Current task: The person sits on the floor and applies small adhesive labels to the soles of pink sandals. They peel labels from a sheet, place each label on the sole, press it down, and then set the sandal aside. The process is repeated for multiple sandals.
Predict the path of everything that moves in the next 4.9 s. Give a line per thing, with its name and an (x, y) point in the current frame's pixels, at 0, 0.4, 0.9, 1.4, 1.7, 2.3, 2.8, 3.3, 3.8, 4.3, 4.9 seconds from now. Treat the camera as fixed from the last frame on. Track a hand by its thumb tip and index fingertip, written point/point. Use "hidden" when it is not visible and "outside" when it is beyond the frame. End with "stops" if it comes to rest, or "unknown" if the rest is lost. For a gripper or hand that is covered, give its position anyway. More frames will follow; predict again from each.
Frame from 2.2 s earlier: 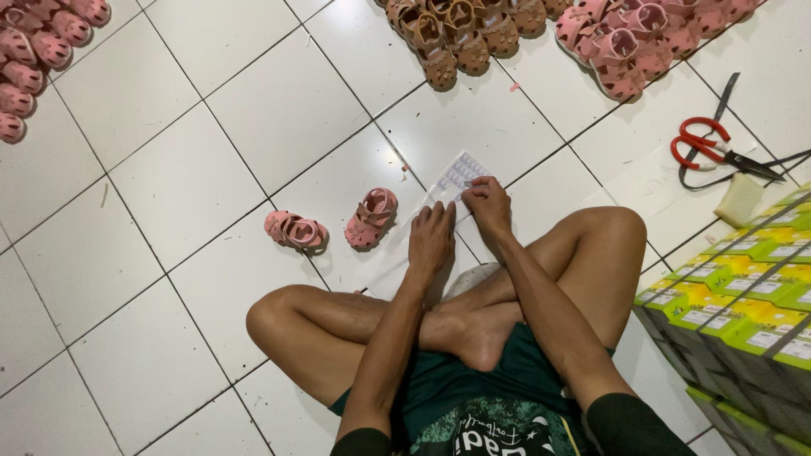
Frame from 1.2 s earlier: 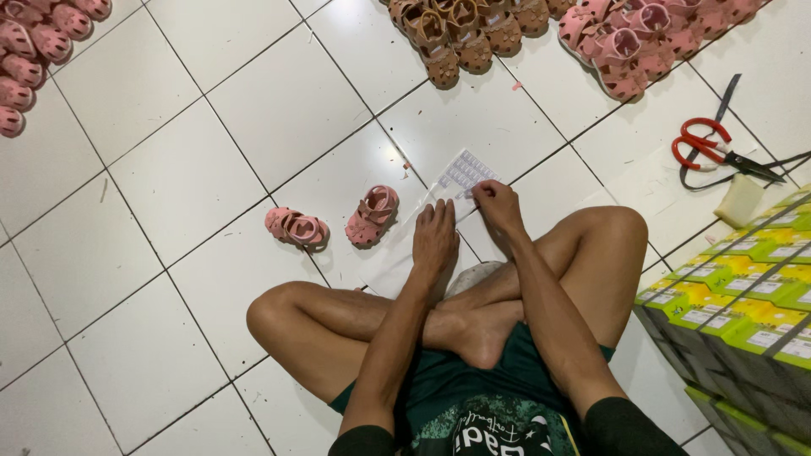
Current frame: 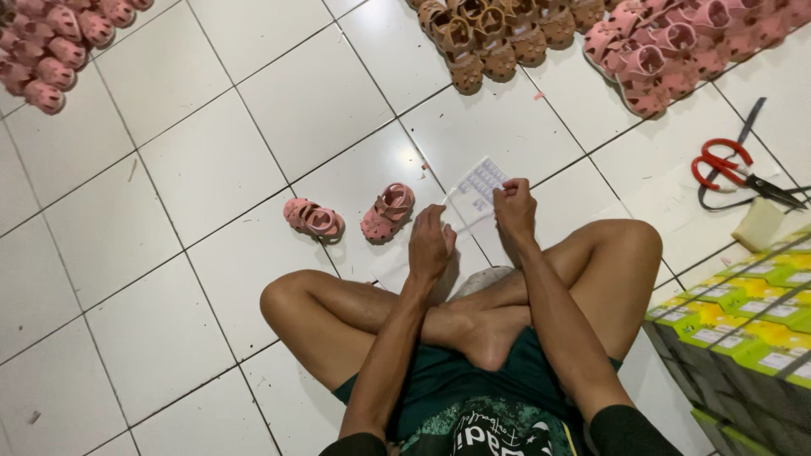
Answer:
pink sandal with white sole: (388, 213) (400, 206) (430, 224) (424, 236) (409, 233) (403, 188) (381, 195) (381, 195) (383, 187) (391, 191) (391, 191)
pink sandal with white sole: (313, 219) (313, 219) (313, 219) (313, 219) (313, 219) (313, 213) (348, 212) (341, 197) (332, 210) stops
white sheet of labels: (459, 210) (446, 215) (446, 215) (446, 215) (446, 215) (446, 215) (446, 215) (446, 215) (446, 215) (482, 198) (498, 213)
left hand: (447, 228)/(439, 203) (404, 220)/(379, 199) (406, 243)/(385, 200) (391, 249)/(377, 201) (380, 236)/(371, 182) (312, 208)/(300, 219) (353, 224)/(359, 206) (338, 208)/(345, 197) (400, 205)/(389, 186) (485, 216)/(448, 190) (475, 204)/(482, 204)
right hand: (494, 187)/(504, 183) (468, 197)/(473, 187) (467, 238)/(472, 221) (465, 262)/(471, 263) (455, 261)/(458, 259) (425, 204)/(419, 200) (418, 216)/(413, 207) (409, 228)/(405, 219) (507, 215)/(511, 201) (496, 207)/(503, 185) (510, 212)/(517, 192)

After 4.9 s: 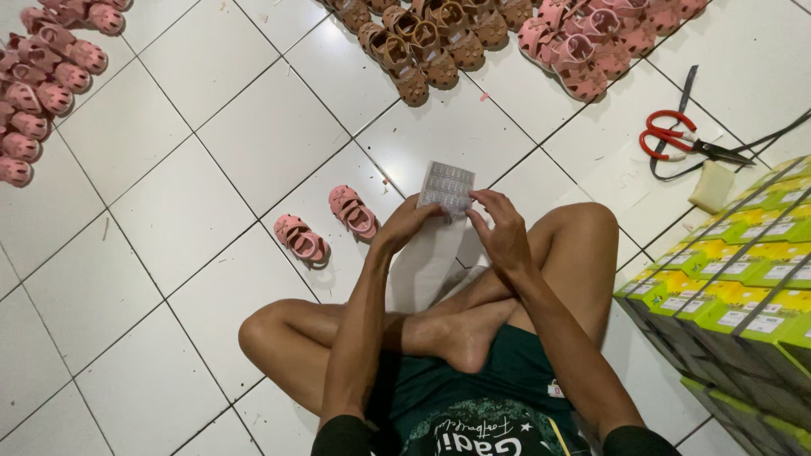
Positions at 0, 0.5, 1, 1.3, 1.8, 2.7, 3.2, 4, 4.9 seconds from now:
pink sandal with white sole: (354, 212) (354, 212) (354, 212) (354, 212) (354, 212) (354, 212) (354, 212) (354, 212) (400, 223)
white sheet of labels: (438, 218) (428, 232) (430, 230) (439, 236) (438, 236) (441, 233) (461, 217) (463, 210) (463, 210)
small adhesive label: hidden hidden (475, 209) (485, 171) (473, 173) (490, 181) (526, 166) (511, 175) (468, 196)
small adhesive label: hidden hidden hidden hidden hidden (473, 208) (510, 191) (500, 197) (465, 219)
left hand: (439, 209)/(447, 209) (434, 212)/(441, 209) (429, 198)/(436, 193) (448, 209)/(447, 189) (457, 215)/(463, 202) (448, 194)/(453, 205) (471, 187)/(467, 195) (459, 190)/(437, 172) (372, 223)/(414, 210)
right hand: (469, 213)/(472, 193) (465, 213)/(470, 200) (475, 209)/(486, 200) (474, 206)/(488, 171) (467, 211)/(480, 175) (478, 209)/(496, 183) (517, 194)/(535, 171) (507, 198)/(521, 180) (476, 227)/(481, 201)

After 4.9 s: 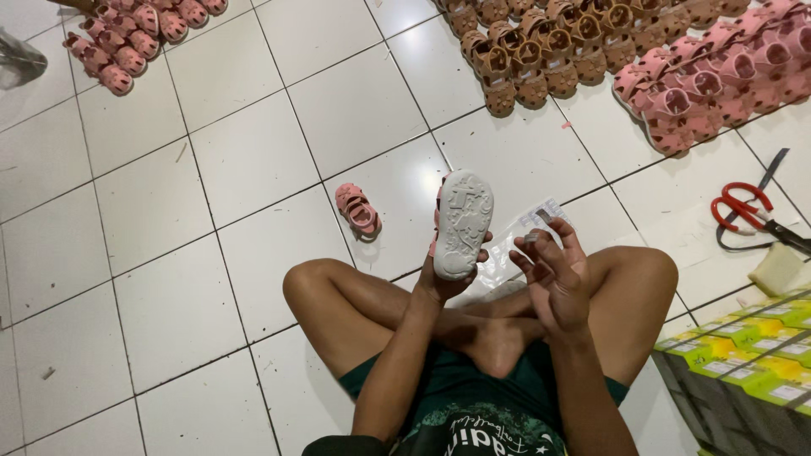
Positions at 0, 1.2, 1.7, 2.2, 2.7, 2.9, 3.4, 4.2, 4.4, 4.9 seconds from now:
pink sandal with white sole: (463, 224) (463, 210) (491, 227) (491, 220) (492, 220) (492, 219) (491, 215) (497, 210) stops
small adhesive label: (542, 214) (516, 218) (509, 232) (498, 235) (498, 239) (497, 236) (494, 229) (499, 225) stops
left hand: (435, 217)/(479, 215) (448, 229)/(445, 206) (474, 230)/(484, 216) (487, 251)/(483, 212) (483, 247)/(483, 211) (483, 244)/(484, 210) (483, 244)/(482, 207) (491, 241)/(486, 202) stops
right hand: (543, 245)/(552, 222) (542, 237)/(525, 225) (541, 237)/(518, 236) (512, 242)/(504, 239) (506, 237)/(501, 235) (507, 235)/(501, 234) (510, 231)/(502, 231) (515, 229)/(508, 226) stops

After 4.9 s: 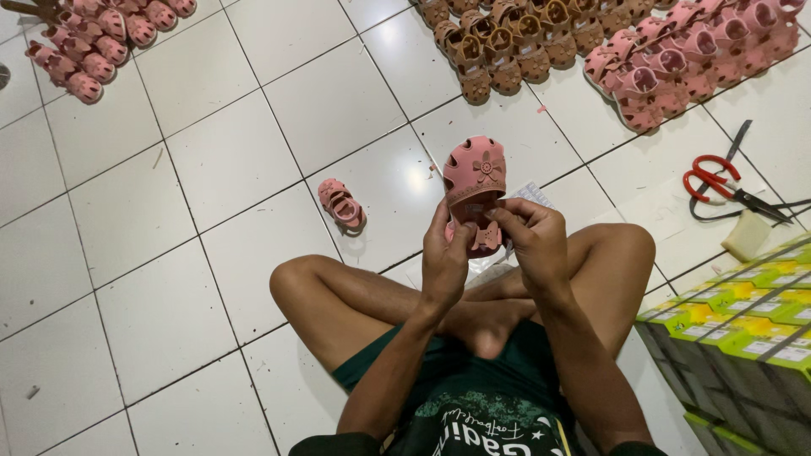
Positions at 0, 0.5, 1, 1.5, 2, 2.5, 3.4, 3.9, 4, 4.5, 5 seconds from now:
pink sandal with white sole: (475, 195) (475, 194) (471, 197) (471, 198) (466, 201) (464, 193) (571, 217) (570, 113) (573, 112) (580, 106) (581, 92)
small adhesive label: hidden hidden hidden hidden hidden hidden (577, 230) (577, 209) (570, 212) (559, 214) (554, 204)
left hand: (470, 223)/(468, 189) (464, 215)/(468, 189) (462, 212)/(463, 194) (458, 222)/(462, 194) (465, 216)/(464, 203) (427, 195)/(463, 181) (527, 239)/(531, 231) (543, 134)/(534, 130) (547, 133)/(536, 129) (553, 127)/(539, 119) (534, 149)/(526, 144)
right hand: (494, 210)/(488, 208) (493, 211)/(488, 209) (489, 212)/(486, 211) (497, 214)/(502, 209) (494, 221)/(488, 215) (504, 200)/(486, 199) (591, 209)/(574, 209) (587, 212)/(589, 202) (578, 215)/(582, 204) (570, 216)/(570, 208) (565, 210)/(565, 203)

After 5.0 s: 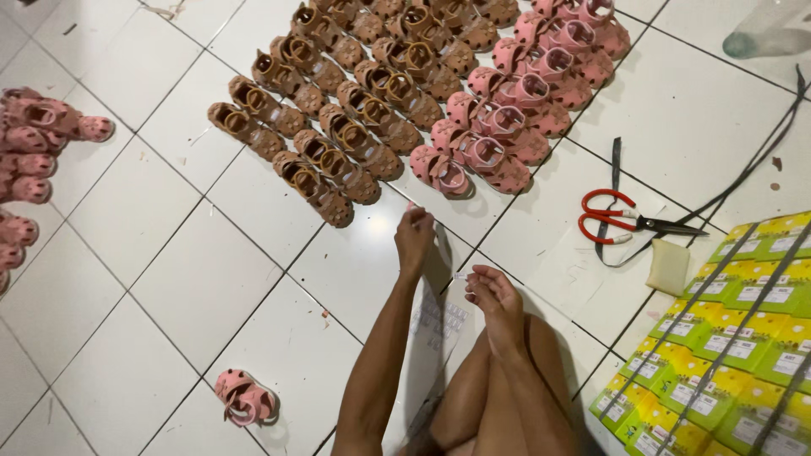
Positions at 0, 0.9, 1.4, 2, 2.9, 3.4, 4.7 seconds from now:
pink sandal with white sole: (247, 396) (250, 375) (290, 360) (268, 436) (269, 454) outside outside
small adhesive label: (464, 277) hidden hidden (334, 401) (325, 405) (322, 410) (323, 412)
left hand: (429, 215)/(421, 210) (252, 355)/(273, 368) (310, 354)/(305, 335) (328, 413)/(303, 384) (308, 431)/(299, 389) (305, 434)/(301, 391) (301, 432)/(304, 401)
right hand: (475, 281)/(475, 269) (466, 268)/(465, 257) (424, 312)/(417, 296) (353, 402)/(350, 378) (337, 402)/(356, 400) (338, 406)/(359, 412) (337, 410)/(359, 418)

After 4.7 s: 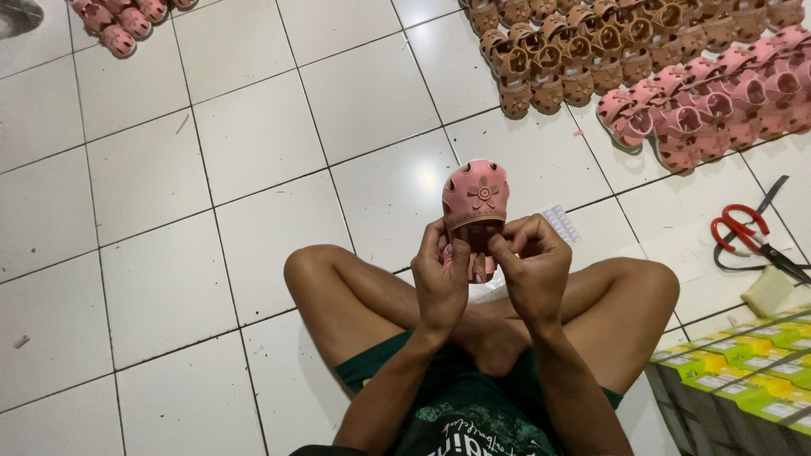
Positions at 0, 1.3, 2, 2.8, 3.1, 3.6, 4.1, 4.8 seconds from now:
pink sandal with white sole: (475, 218) (472, 218) (483, 216) (479, 214) (483, 218) (479, 215) (469, 200) (485, 228)
left hand: (463, 234)/(460, 220) (462, 232)/(455, 217) (476, 235)/(464, 219) (471, 232)/(460, 217) (475, 234)/(463, 220) (467, 230)/(462, 221) (456, 214)/(462, 202) (488, 263)/(485, 218)
right hand: (493, 237)/(514, 250) (505, 239)/(496, 216) (503, 229)/(498, 212) (499, 229)/(500, 205) (494, 233)/(494, 211) (495, 231)/(491, 213) (489, 206)/(489, 200) (508, 242)/(509, 226)

